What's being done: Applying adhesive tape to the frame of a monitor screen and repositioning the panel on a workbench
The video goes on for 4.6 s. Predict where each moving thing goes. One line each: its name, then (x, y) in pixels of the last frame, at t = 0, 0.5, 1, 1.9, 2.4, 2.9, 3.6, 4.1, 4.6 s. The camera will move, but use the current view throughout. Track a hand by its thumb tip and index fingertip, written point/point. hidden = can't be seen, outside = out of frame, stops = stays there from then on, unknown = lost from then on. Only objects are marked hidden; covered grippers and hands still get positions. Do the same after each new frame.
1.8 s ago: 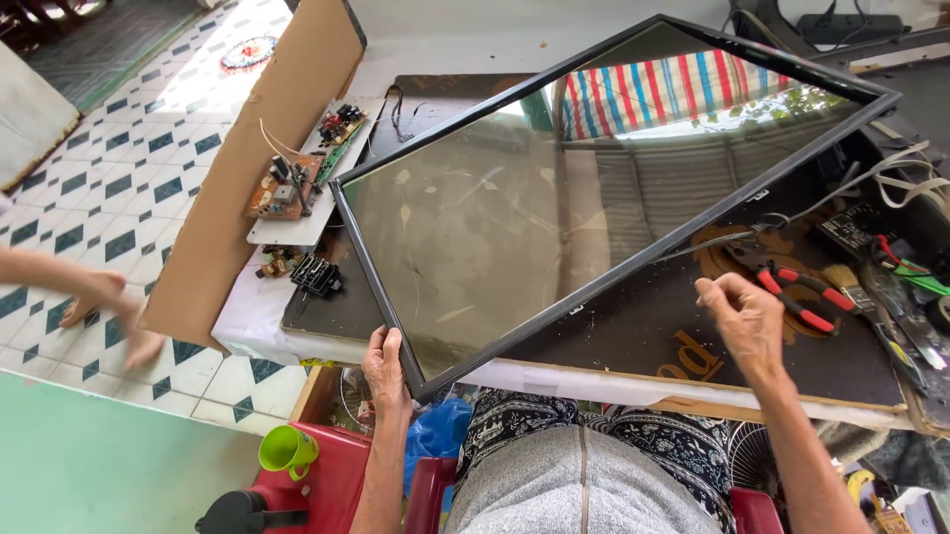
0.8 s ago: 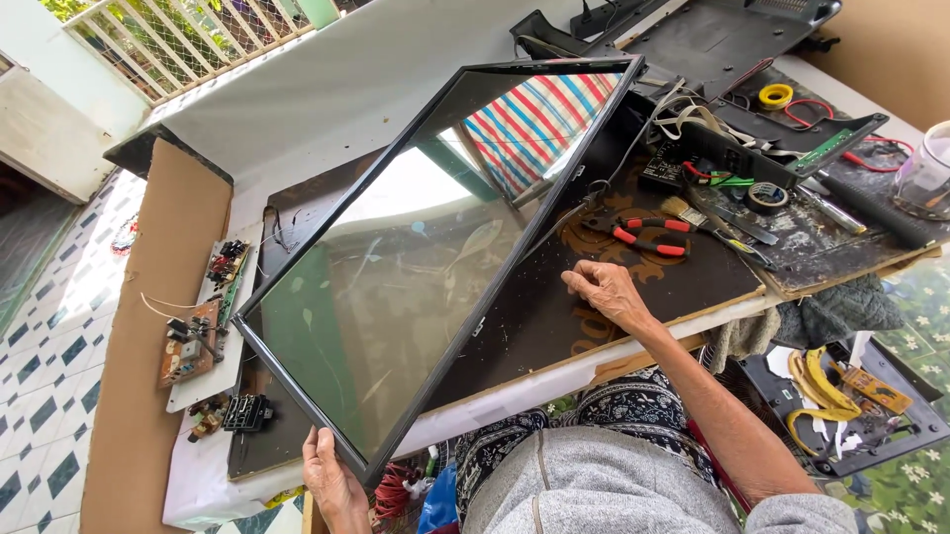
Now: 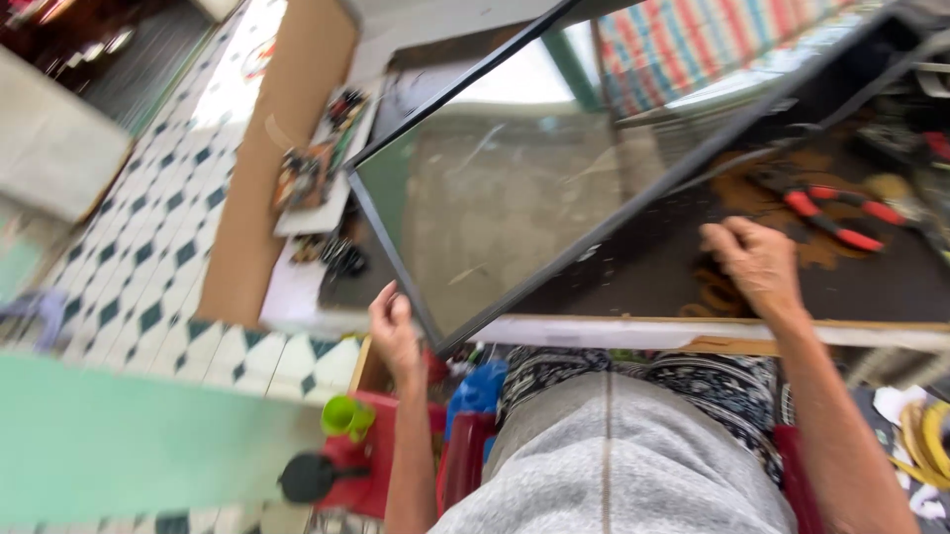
black-framed monitor screen panel: (572, 148) (527, 173) (583, 134) (580, 152) (573, 156) (547, 165) (531, 167) (534, 161) (540, 156)
left hand: (399, 300)/(393, 286) (374, 257)/(370, 244) (379, 243)/(376, 231) (370, 242)/(372, 235) (372, 237)/(369, 233) (373, 244)/(368, 234) (383, 234)/(378, 227) (370, 236)/(364, 227) (374, 242)/(369, 234)

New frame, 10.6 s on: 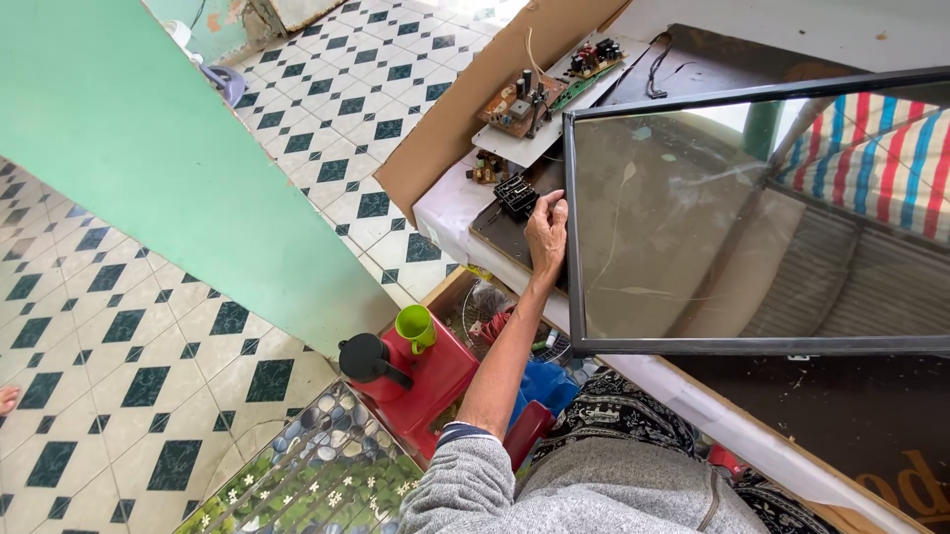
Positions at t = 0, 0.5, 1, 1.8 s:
black-framed monitor screen panel: (794, 215) (796, 216) (849, 219) (829, 228)

